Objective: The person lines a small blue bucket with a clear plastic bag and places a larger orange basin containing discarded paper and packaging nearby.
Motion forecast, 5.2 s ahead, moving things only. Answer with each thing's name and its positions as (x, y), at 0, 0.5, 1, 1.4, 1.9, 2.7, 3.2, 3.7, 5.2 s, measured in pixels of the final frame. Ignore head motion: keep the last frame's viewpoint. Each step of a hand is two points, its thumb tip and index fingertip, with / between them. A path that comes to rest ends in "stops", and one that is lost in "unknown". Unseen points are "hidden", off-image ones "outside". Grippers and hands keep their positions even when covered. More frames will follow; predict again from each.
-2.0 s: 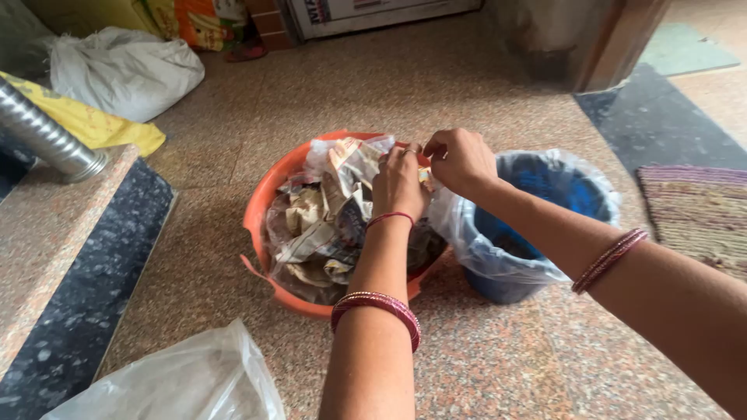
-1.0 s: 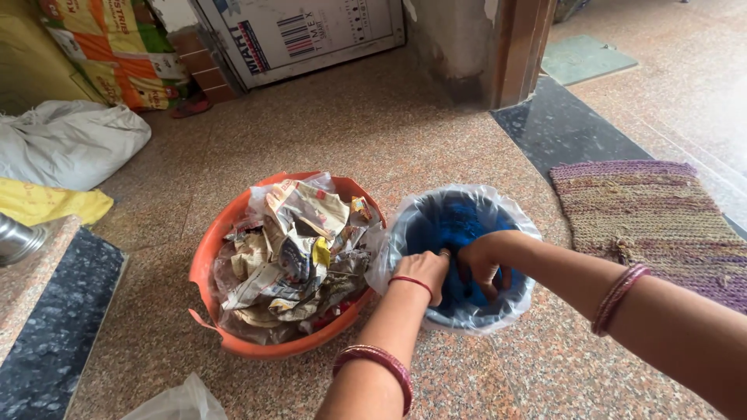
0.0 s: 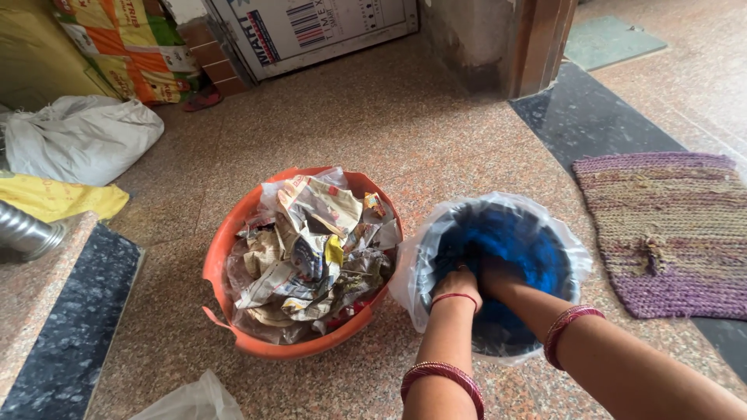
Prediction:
small blue bucket: (496, 274) (485, 260) (468, 240) stops
clear plastic bucket liner: (493, 274) (481, 259) (464, 232) stops
left hand: (469, 304)/(457, 268) (463, 284)/(463, 262) (437, 212)/(442, 187) (321, 218)/(321, 208) (311, 245)/(309, 235) (325, 248)/(322, 233) (323, 246)/(320, 233) (333, 242)/(328, 230) (442, 205)/(436, 192)
right hand: (477, 276)/(484, 262) (470, 262)/(467, 254) (457, 214)/(458, 215) (365, 218)/(367, 215) (344, 223)/(344, 220) (345, 230)/(342, 232) (342, 244)/(337, 226) (344, 240)/(343, 228) (439, 201)/(435, 184)

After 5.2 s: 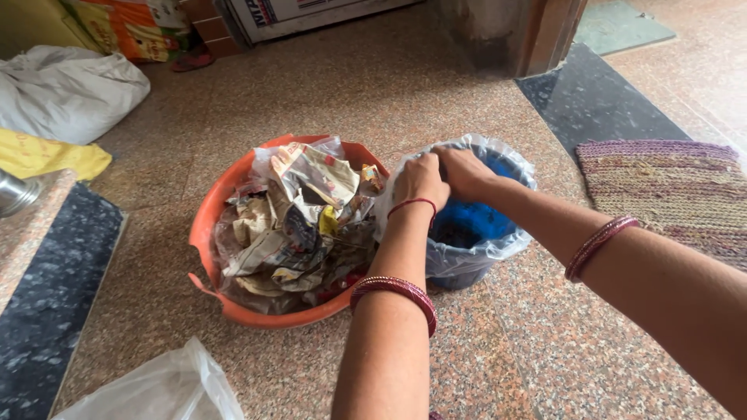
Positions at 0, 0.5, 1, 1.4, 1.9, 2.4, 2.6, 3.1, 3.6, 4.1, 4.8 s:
small blue bucket: (465, 216) (461, 209) (471, 216) (494, 228) (493, 237) (494, 237) (490, 234) (490, 216) (478, 217) stops
clear plastic bucket liner: (461, 207) (455, 205) (464, 214) (487, 229) (487, 235) (488, 234) (486, 232) (483, 214) (475, 206) (483, 206) (483, 206)
left hand: (440, 182)/(435, 167) (443, 194)/(441, 185) (441, 198)/(441, 196) (467, 218)/(458, 216) (476, 202)/(460, 210) (475, 207)/(458, 214) (479, 208)/(459, 213) (485, 192)/(466, 199) (483, 167)/(470, 178) (430, 145)/(422, 159) (330, 209)/(331, 194)
right hand: (437, 177)/(434, 160) (441, 209)/(444, 195) (443, 209)/(440, 216) (450, 240)/(454, 246) (440, 251)/(438, 233) (446, 246)/(445, 231) (445, 244)/(443, 229) (447, 233)/(447, 219) (449, 218)/(469, 218) (454, 185)/(463, 182) (334, 191)/(343, 200)

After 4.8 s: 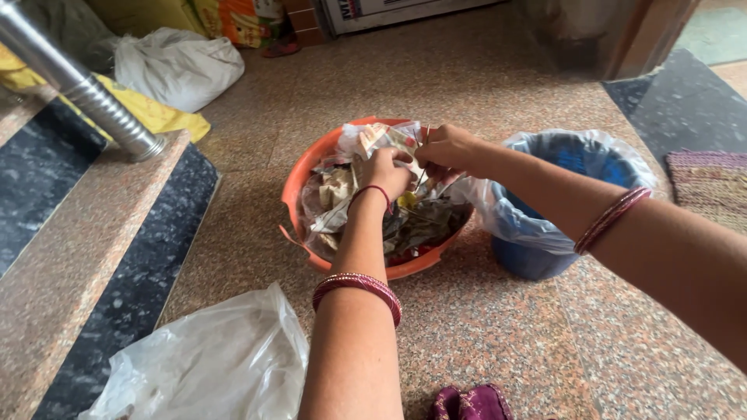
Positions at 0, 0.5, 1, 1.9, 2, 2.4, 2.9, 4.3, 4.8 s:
small blue bucket: (560, 205) (560, 205) (560, 205) (560, 205) (560, 205) (560, 205) (560, 205) (560, 205) (539, 202)
clear plastic bucket liner: (560, 191) (560, 191) (560, 191) (560, 191) (560, 191) (560, 191) (560, 191) (560, 191) (537, 195)
left hand: (411, 174)/(413, 163) (375, 195)/(371, 187) (355, 198)/(345, 185) (358, 206)/(356, 194) (358, 208)/(355, 195) (362, 208)/(357, 194) (384, 181)/(374, 175) (525, 141)/(525, 134) (532, 172)/(532, 163)
right hand: (419, 158)/(425, 168) (380, 171)/(383, 179) (374, 199)/(372, 191) (390, 187)/(390, 178) (395, 188)/(394, 176) (400, 193)/(393, 180) (404, 176)/(398, 168) (526, 157)/(524, 147) (533, 198)/(528, 195)

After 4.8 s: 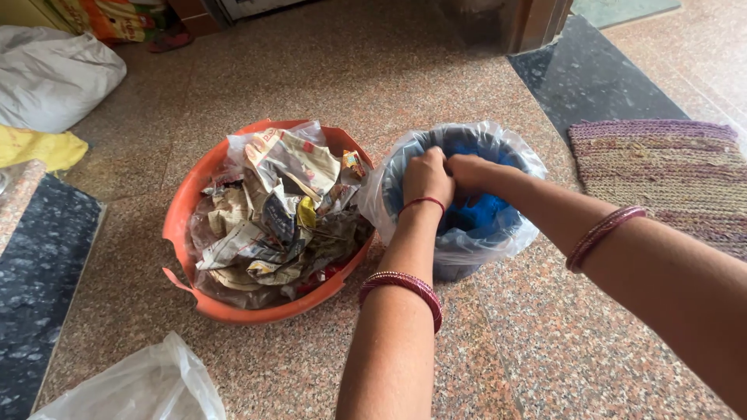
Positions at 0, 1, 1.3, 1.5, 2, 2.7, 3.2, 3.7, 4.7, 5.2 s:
small blue bucket: (455, 203) (470, 241) (476, 246) (474, 243) (475, 241) (481, 236) (478, 236) (484, 224) stops
clear plastic bucket liner: (453, 195) (467, 240) (473, 245) (472, 242) (476, 240) (484, 236) (483, 236) (484, 224) stops
left hand: (444, 171)/(443, 160) (451, 256)/(447, 238) (452, 208)/(442, 222) (446, 198)/(436, 219) (444, 190)/(436, 215) (452, 184)/(444, 209) (447, 184)/(443, 203) (464, 173)/(447, 195) (465, 187)/(446, 208) (470, 190)/(447, 210)
right hand: (452, 196)/(448, 192) (475, 257)/(471, 250) (457, 225)/(461, 221) (456, 223)/(460, 226) (456, 229)/(464, 221) (441, 226)/(449, 225) (434, 234)/(445, 227) (438, 223)/(449, 218) (451, 236)/(457, 233) (441, 245)/(437, 239)

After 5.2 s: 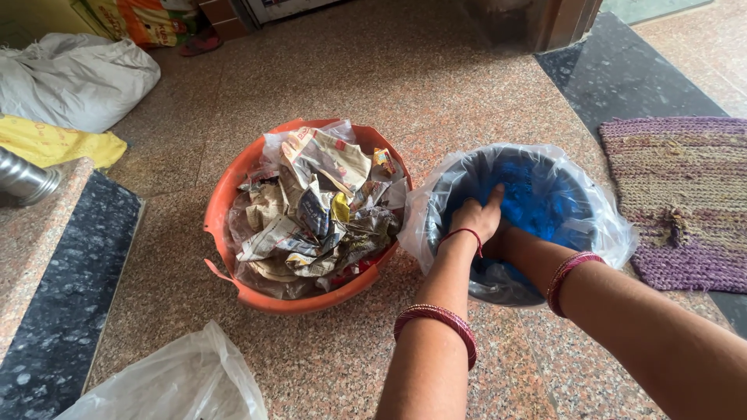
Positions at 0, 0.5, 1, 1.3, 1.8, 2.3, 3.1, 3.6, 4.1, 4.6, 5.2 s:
small blue bucket: (514, 224) (516, 224) (504, 198) (500, 204) stops
clear plastic bucket liner: (516, 224) (519, 224) (505, 195) stops
left hand: (501, 186)/(476, 207) (503, 187)/(479, 207) (509, 151)/(494, 170) (497, 133)/(486, 155) (426, 91)/(435, 133) (352, 139)/(350, 171) (330, 149)/(334, 192) (335, 154)/(346, 190) (370, 136)/(375, 166) (429, 120)/(427, 142) (471, 198)/(479, 158)
right hand: (466, 242)/(461, 236) (460, 231)/(451, 232) (476, 201)/(476, 186) (478, 177)/(487, 179) (449, 144)/(455, 152) (368, 181)/(371, 185) (361, 161)/(350, 156) (349, 171)/(357, 174) (373, 168)/(386, 160) (429, 141)/(434, 137) (502, 185)/(500, 181)

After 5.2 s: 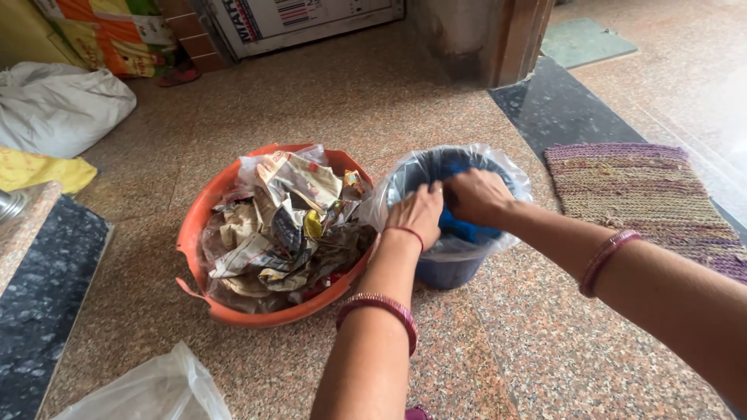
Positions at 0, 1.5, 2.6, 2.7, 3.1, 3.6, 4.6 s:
small blue bucket: (451, 217) (469, 252) (469, 245) (469, 246) (473, 246) (445, 215) (445, 222)
clear plastic bucket liner: (448, 204) (473, 252) (475, 245) (475, 246) (477, 246) (446, 203) (450, 208)
left hand: (427, 213)/(433, 179) (463, 304)/(443, 234) (440, 274)/(432, 236) (442, 273)/(433, 237) (440, 274)/(438, 247) (440, 213)/(432, 181) (310, 188)/(314, 182)
right hand: (453, 202)/(452, 199) (444, 268)/(442, 244) (463, 289)/(455, 272) (461, 287)/(456, 271) (452, 271)/(453, 260) (432, 202)/(441, 205) (314, 198)/(317, 194)

